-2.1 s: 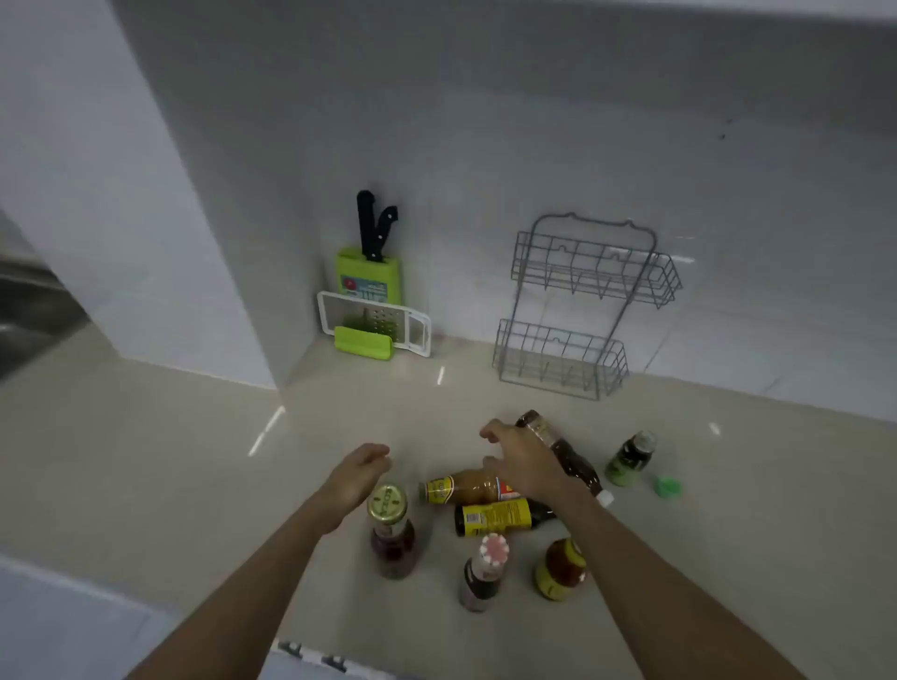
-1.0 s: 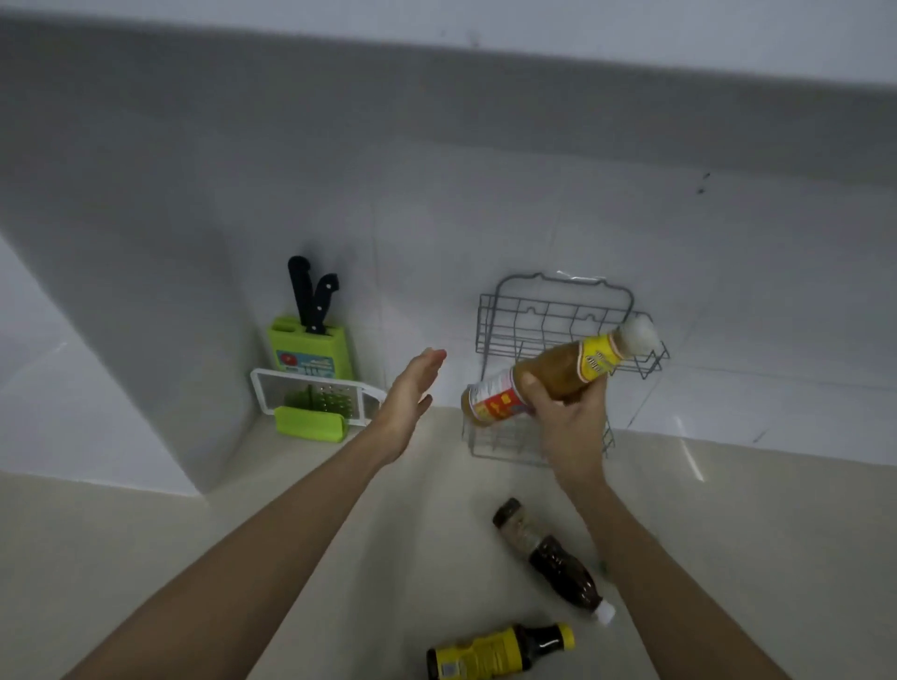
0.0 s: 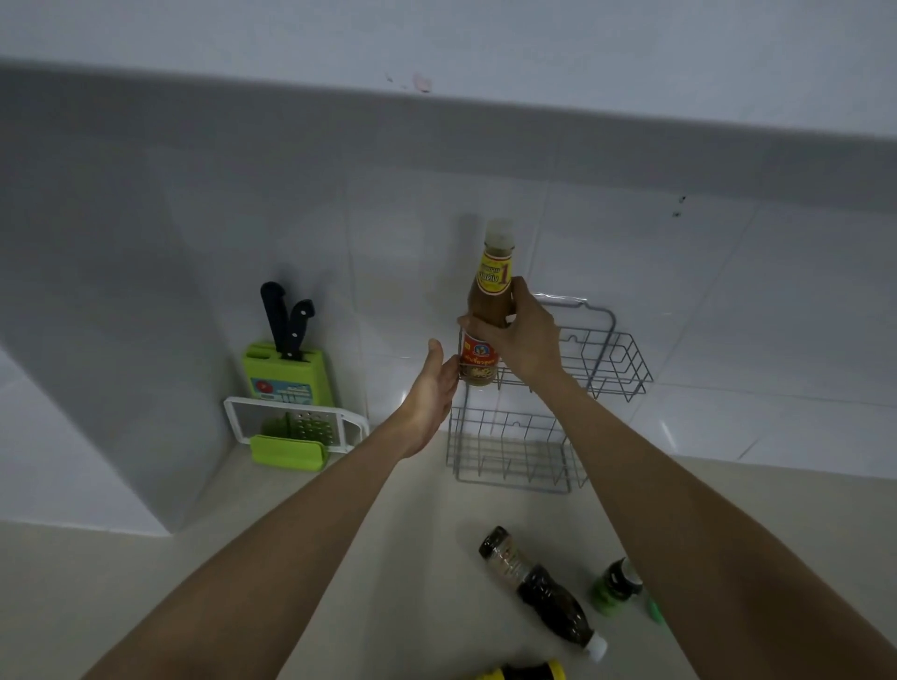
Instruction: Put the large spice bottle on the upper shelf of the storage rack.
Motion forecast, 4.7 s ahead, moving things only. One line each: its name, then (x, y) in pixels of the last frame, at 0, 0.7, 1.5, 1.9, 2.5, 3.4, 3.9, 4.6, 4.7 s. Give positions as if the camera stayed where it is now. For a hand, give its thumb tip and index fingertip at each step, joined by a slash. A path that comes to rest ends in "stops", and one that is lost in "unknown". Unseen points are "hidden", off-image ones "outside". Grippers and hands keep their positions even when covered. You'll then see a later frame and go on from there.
dark plastic sauce bottle with white cap: (542, 592) (538, 592) (560, 460) (567, 313) (529, 331) stops
Maggi bottle with yellow label and cap: (519, 673) (519, 673) (519, 673) (519, 673) (519, 673) (519, 673) (519, 673) outside outside
left hand: (437, 341)/(458, 356) (430, 453)/(429, 457) (441, 394)/(444, 397) (466, 321)/(471, 314) (467, 327)/(467, 320) (466, 329)/(464, 321) (466, 372)/(455, 362) (447, 544)/(452, 543) (444, 539)/(449, 540)
right hand: (461, 318)/(493, 293) (525, 605)/(537, 550) (553, 434)/(579, 397) (569, 263)/(600, 245) (513, 305)/(535, 292) (511, 367)/(535, 340) (558, 386)/(577, 349) outside/(541, 667) (537, 678)/(531, 655)

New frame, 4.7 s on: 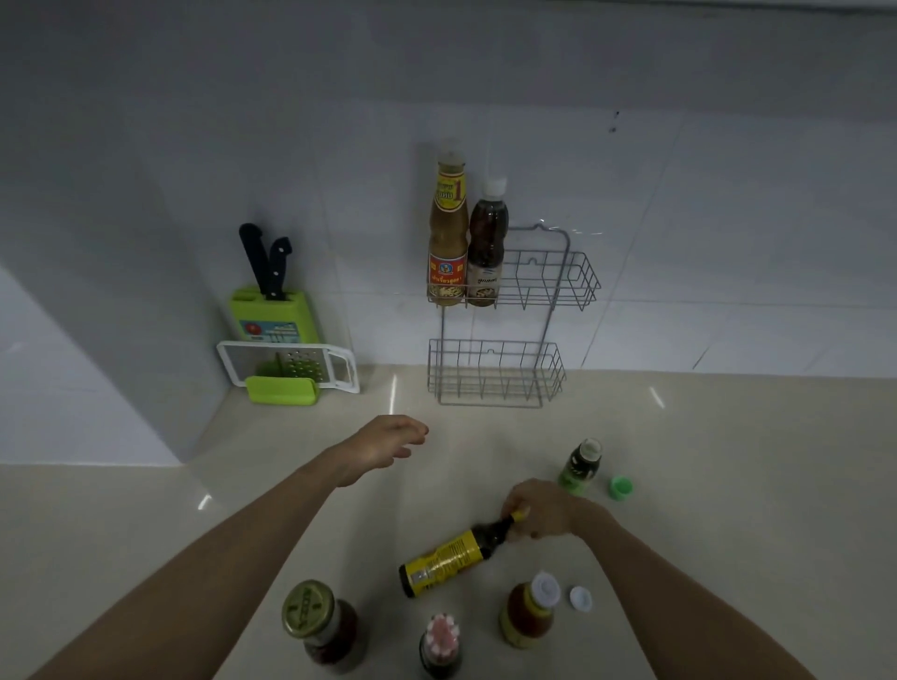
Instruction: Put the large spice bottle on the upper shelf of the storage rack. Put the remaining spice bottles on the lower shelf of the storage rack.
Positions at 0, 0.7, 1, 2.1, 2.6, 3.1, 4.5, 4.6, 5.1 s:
Maggi bottle with yellow label and cap: (457, 554) (572, 206) (550, 208) (525, 236) (521, 242) (522, 243) (520, 252) stops
red sauce bottle with gold cap: (325, 627) hidden hidden hidden hidden hidden (330, 628) (332, 625) (328, 595)
left hand: (423, 430)/(428, 434) (433, 287)/(411, 272) (457, 254)/(435, 240) (462, 273)/(442, 246) (465, 281)/(440, 248) (466, 284)/(442, 243) (355, 656)/(345, 609) (362, 633)/(349, 603) (331, 614)/(349, 587)
right hand: (510, 536)/(505, 523) (622, 172)/(632, 175) (559, 173)/(576, 172) (503, 285)/(531, 259) (501, 282)/(522, 264) (500, 296)/(527, 260) (296, 659)/(295, 591) (298, 648)/(295, 590) (327, 506)/(279, 487)

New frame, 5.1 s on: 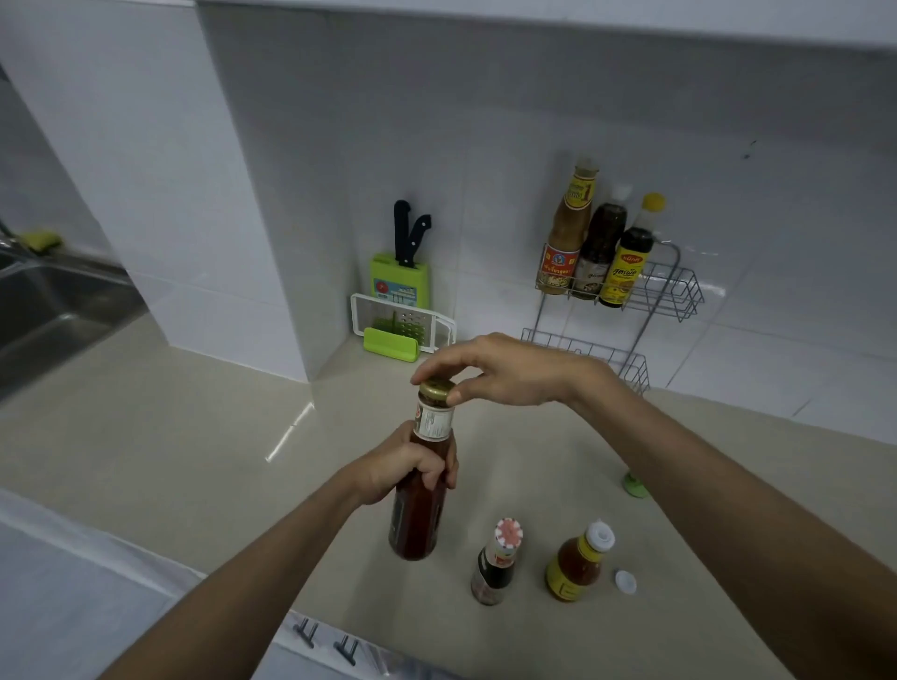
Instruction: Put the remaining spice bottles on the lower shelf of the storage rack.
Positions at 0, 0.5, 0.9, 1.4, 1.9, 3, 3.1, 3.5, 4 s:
red sauce bottle with gold cap: (423, 480) (420, 465) (411, 483) (431, 459) (425, 444) (570, 303) (567, 307) (555, 313) (541, 322)
left hand: (430, 483)/(444, 472) (450, 475)/(451, 469) (445, 479)/(461, 466) (452, 463)/(461, 450) (450, 428)/(447, 421) (514, 372)/(512, 333) (521, 370)/(518, 334) (522, 374)/(517, 345) (519, 376)/(522, 350)
right hand: (447, 399)/(416, 377) (433, 370)/(457, 367) (441, 339)/(454, 350) (447, 342)/(461, 340) (439, 357)/(466, 379) (551, 330)/(572, 317) (549, 335)/(569, 320) (539, 333)/(551, 328) (528, 331)/(545, 327)

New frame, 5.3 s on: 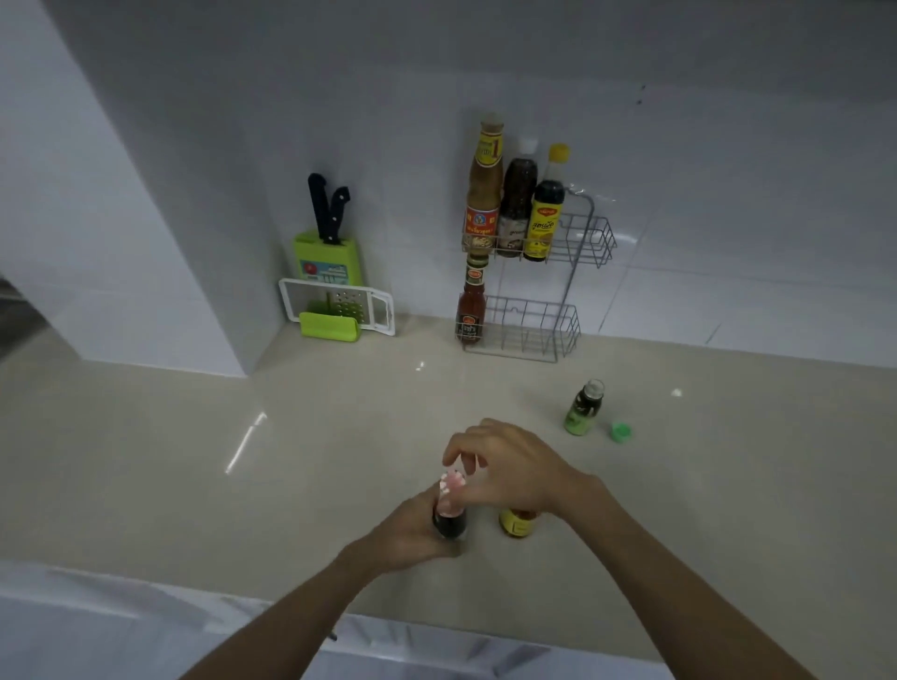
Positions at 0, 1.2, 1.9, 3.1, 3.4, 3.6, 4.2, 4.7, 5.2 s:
dark sauce bottle with red-and-white cap: (450, 506) (407, 492) (416, 450) (495, 378) (484, 368) (491, 338) (508, 290) (498, 305) (496, 302)
left hand: (462, 543)/(471, 492) (443, 487)/(455, 483) (457, 439)/(456, 437) (504, 443)/(502, 401) (493, 427)/(484, 398) (487, 392)/(479, 358) (476, 331)/(471, 293) (476, 336)/(469, 296) (471, 340)/(470, 293)
right hand: (442, 499)/(447, 465) (434, 362)/(479, 383) (448, 326)/(491, 356) (481, 300)/(501, 312) (466, 348)/(483, 341) (479, 324)/(496, 312) (499, 292)/(512, 285) (485, 300)/(505, 294) (498, 311)/(515, 291)

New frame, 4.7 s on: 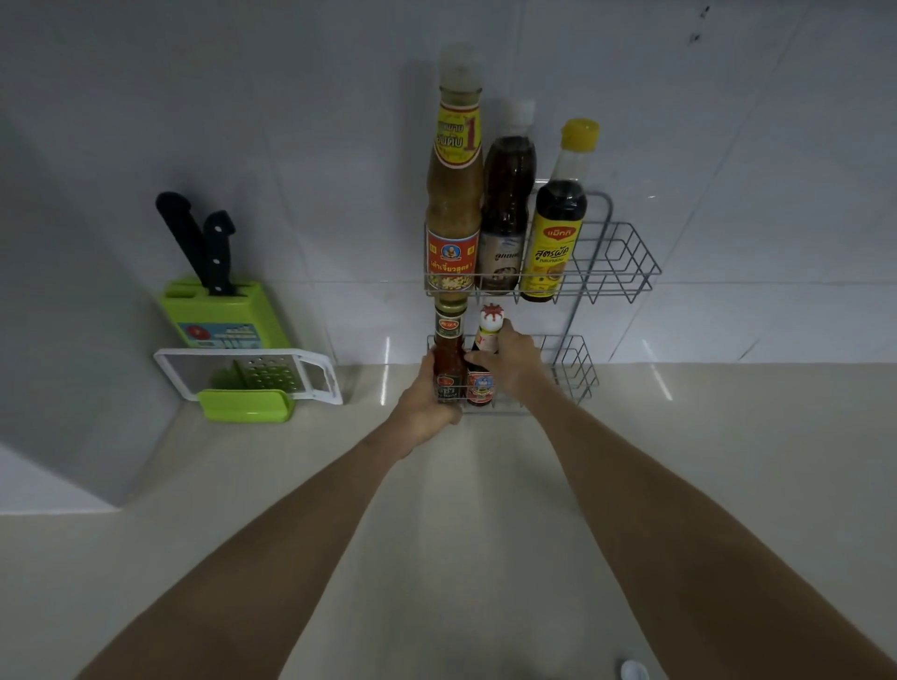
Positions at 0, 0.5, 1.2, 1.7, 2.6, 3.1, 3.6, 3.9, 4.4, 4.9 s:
orange chili sauce bottle with yellow label: outside outside outside outside outside outside (589, 650) outside outside (511, 653)
white bottle cap: (634, 672) (634, 672) (634, 672) (653, 666) (734, 643) (750, 662) hidden hidden hidden (577, 544)
left hand: (461, 421)/(442, 351) (454, 428)/(443, 351) (484, 612)/(501, 532) outside outside outside outside outside outside outside/(556, 670)
right hand: (465, 355)/(491, 340) (488, 374)/(506, 339) (621, 535)/(595, 510) outside (740, 637)/(768, 648) outside/(706, 636) (673, 519)/(680, 557) (654, 679)/(692, 650) (533, 644)/(575, 600) (515, 549)/(578, 577)

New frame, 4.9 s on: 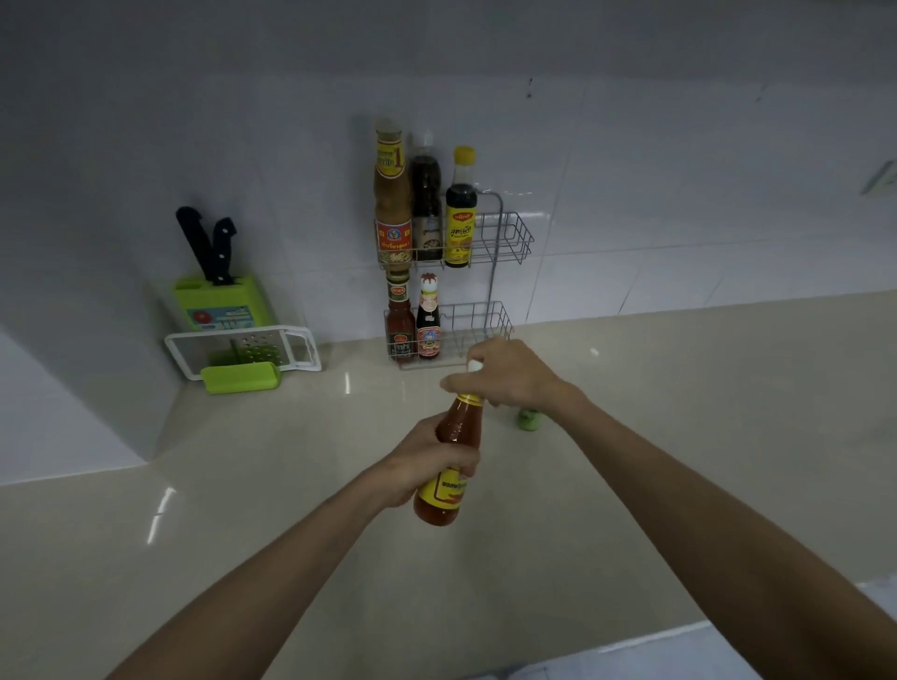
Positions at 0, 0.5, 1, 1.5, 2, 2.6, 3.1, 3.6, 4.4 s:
orange chili sauce bottle with yellow label: (451, 453) (467, 370) (470, 298) (453, 315) stops
small dark bottle with green label: (530, 416) (530, 416) (530, 416) (530, 416) (530, 416) (530, 416) (532, 403) (507, 383) (500, 390)
green bottle cap: (569, 416) (569, 416) (569, 416) (569, 416) (569, 416) (569, 416) (569, 415) (538, 360) (521, 341)
white bottle cap: (475, 367) (488, 308) (486, 285) (456, 283) stops
left hand: (474, 472)/(475, 448) (488, 414)/(470, 393) (417, 340)/(370, 310) (419, 346)/(398, 310) (421, 350)/(397, 309) (468, 373)/(446, 333) (551, 416)/(541, 387) (529, 391)/(524, 370) (526, 389)/(527, 366)
right hand: (444, 378)/(478, 388) (459, 348)/(466, 341) (462, 299)/(474, 284) (441, 308)/(454, 299) (439, 311)/(459, 301) (539, 326)/(531, 314) (568, 424)/(570, 404) (544, 369)/(526, 346) (529, 356)/(501, 338)

